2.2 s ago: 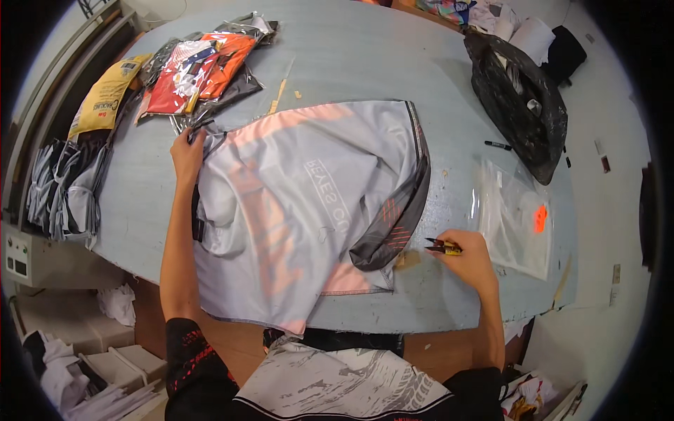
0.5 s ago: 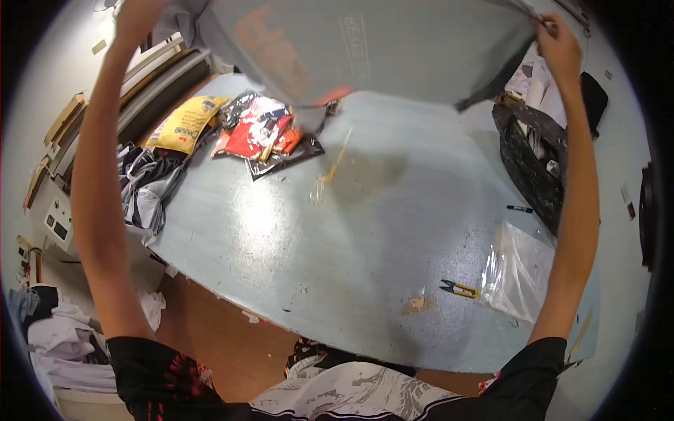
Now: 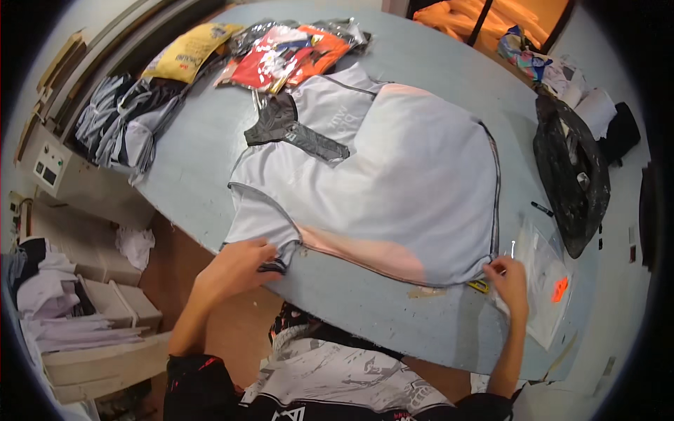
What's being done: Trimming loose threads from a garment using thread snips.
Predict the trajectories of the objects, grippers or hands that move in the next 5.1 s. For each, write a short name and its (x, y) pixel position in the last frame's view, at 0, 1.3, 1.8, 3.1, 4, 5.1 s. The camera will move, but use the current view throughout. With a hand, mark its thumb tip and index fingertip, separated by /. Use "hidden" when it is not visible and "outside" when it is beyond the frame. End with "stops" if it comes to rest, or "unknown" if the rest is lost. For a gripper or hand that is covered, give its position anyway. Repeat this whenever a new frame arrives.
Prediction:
light grey polo jersey with dark collar: (374, 181) (353, 196) (356, 201) (357, 197) (345, 195) (352, 214)
yellow thread snips with black blades: (477, 285) (481, 340) (473, 303) (425, 198) (422, 191) (374, 171)
left hand: (265, 272)/(266, 260) (347, 235)/(341, 199) (437, 255)/(441, 223) (438, 209)/(439, 199) (289, 194)/(274, 164) (329, 211)/(329, 205)
right hand: (488, 272)/(493, 268) (486, 357)/(490, 352) (478, 321)/(482, 313) (435, 216)/(435, 201) (440, 200)/(433, 205) (388, 177)/(382, 175)

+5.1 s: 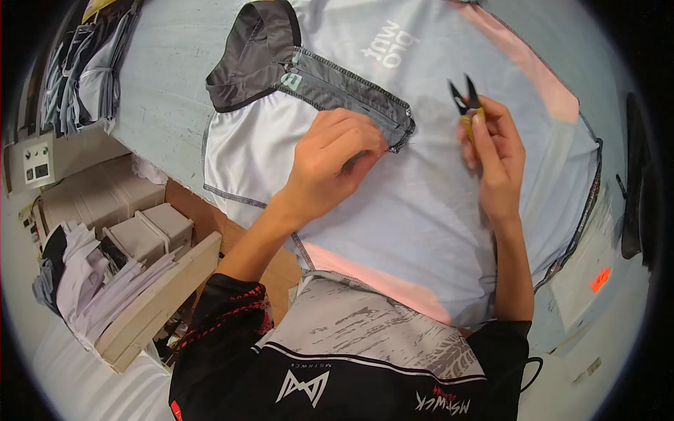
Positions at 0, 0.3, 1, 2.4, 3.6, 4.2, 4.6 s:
light grey polo jersey with dark collar: (411, 160) (404, 169) (403, 161) (390, 171) (398, 162) (405, 156) (390, 166)
yellow thread snips with black blades: (470, 108) (435, 136) (435, 111) (449, 147) (461, 124) (452, 117) (448, 123)
left hand: (371, 150)/(371, 149) (374, 149)/(371, 152) (383, 145)/(395, 135) (381, 147)/(399, 114) (163, 151)/(129, 144) (381, 135)/(379, 124) (384, 129)/(382, 112)
right hand: (485, 114)/(471, 101) (399, 154)/(400, 126) (408, 126)/(414, 133) (418, 143)/(420, 132) (460, 133)/(452, 120) (457, 125)/(442, 117) (415, 143)/(419, 118)

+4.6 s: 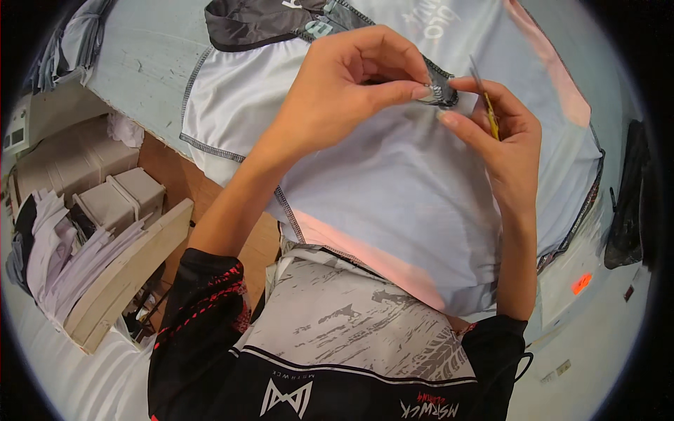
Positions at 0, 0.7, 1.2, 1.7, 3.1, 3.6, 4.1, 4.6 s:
yellow thread snips with black blades: (488, 103) (487, 97) (486, 99) (481, 96) (494, 95) (515, 99) (489, 110) (491, 95)
left hand: (420, 93)/(422, 73) (411, 81)/(409, 60) (424, 106)/(441, 82) (423, 74)/(424, 60) (421, 70)/(421, 58) (420, 71)/(419, 59) (424, 80)/(426, 62) (434, 108)/(445, 98)
right hand: (448, 116)/(455, 91) (459, 96)/(451, 92) (454, 98)/(447, 94) (435, 97)/(436, 87) (459, 82)/(460, 75) (485, 87)/(484, 81) (455, 103)/(459, 86) (457, 87)/(457, 75)

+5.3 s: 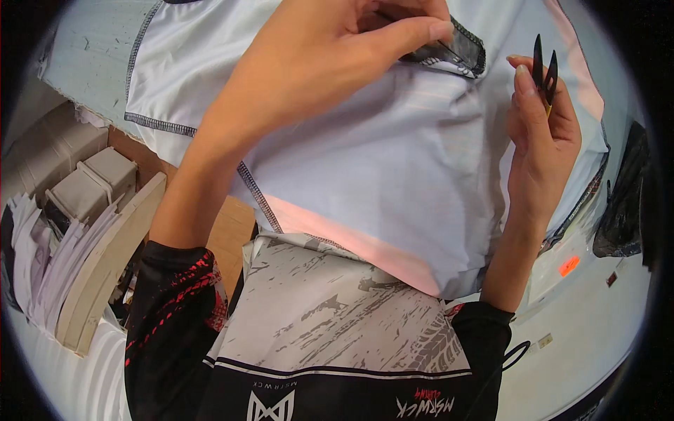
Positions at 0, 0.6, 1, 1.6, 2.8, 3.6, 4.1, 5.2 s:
light grey polo jersey with dark collar: (413, 118) (412, 114) (413, 117) (403, 110) (410, 107) (410, 105) (415, 113) (403, 107)
yellow thread snips with black blades: (544, 93) (512, 83) (509, 51) (511, 107) (479, 118) (447, 115) (452, 110) (447, 112)
left hand: (465, 52)/(454, 35) (447, 17)/(446, 15) (469, 81)/(479, 55) (442, 23)/(443, 13) (437, 30)/(439, 28) (434, 28)/(438, 26) (443, 30)/(451, 18) (441, 30)/(450, 17)
right hand: (525, 75)/(517, 54) (486, 58)/(485, 51) (481, 36)/(471, 39) (489, 89)/(502, 48) (494, 99)/(450, 88) (473, 90)/(425, 80) (477, 88)/(429, 72) (476, 91)/(428, 77)

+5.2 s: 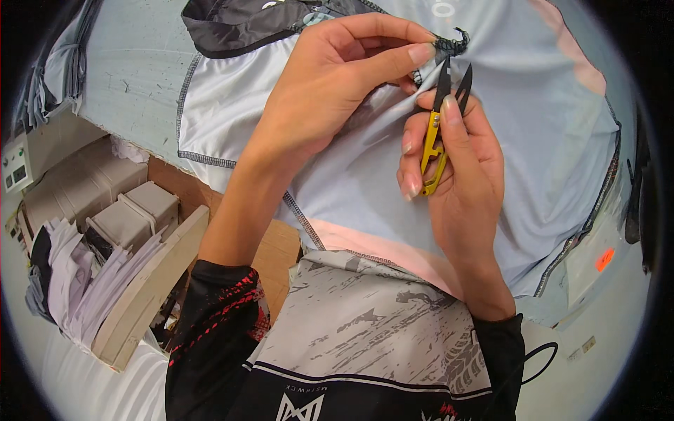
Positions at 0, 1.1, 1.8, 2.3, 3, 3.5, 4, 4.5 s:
light grey polo jersey with dark collar: (405, 128) (437, 121) (437, 125) (431, 128) (425, 129) (429, 131) (425, 131) (421, 132)
yellow thread snips with black blades: (440, 126) (444, 109) (444, 107) (451, 114) (449, 114) stops
right hand: (462, 102)/(420, 100) (438, 93)/(415, 116) (444, 89)/(423, 118) (452, 95)/(427, 118) (460, 91)/(432, 120) (459, 88)/(432, 130) unknown

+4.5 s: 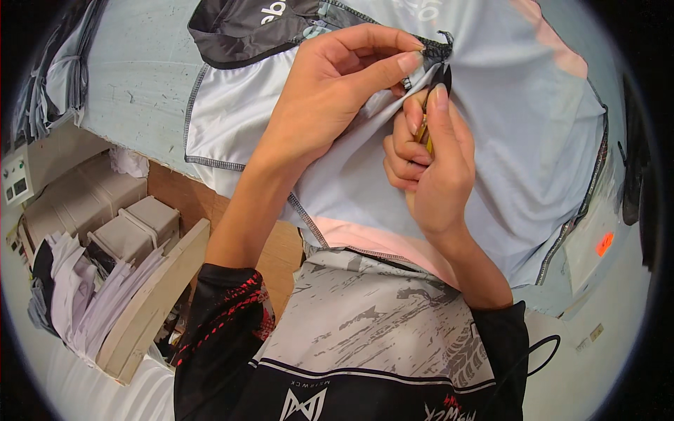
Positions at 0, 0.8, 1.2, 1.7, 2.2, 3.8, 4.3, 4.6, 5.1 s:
yellow thread snips with black blades: (431, 111) (482, 131) (570, 104) (506, 93) (510, 103) (503, 117) (513, 102) (546, 108) (546, 101)
right hand: (446, 84)/(424, 129) (493, 106)/(467, 153) (562, 73)/(536, 77) (438, 68)/(452, 63) (440, 72)/(454, 67) (444, 72)/(460, 66) (450, 71)/(461, 69) (496, 65)/(498, 65) (500, 63)/(494, 54)

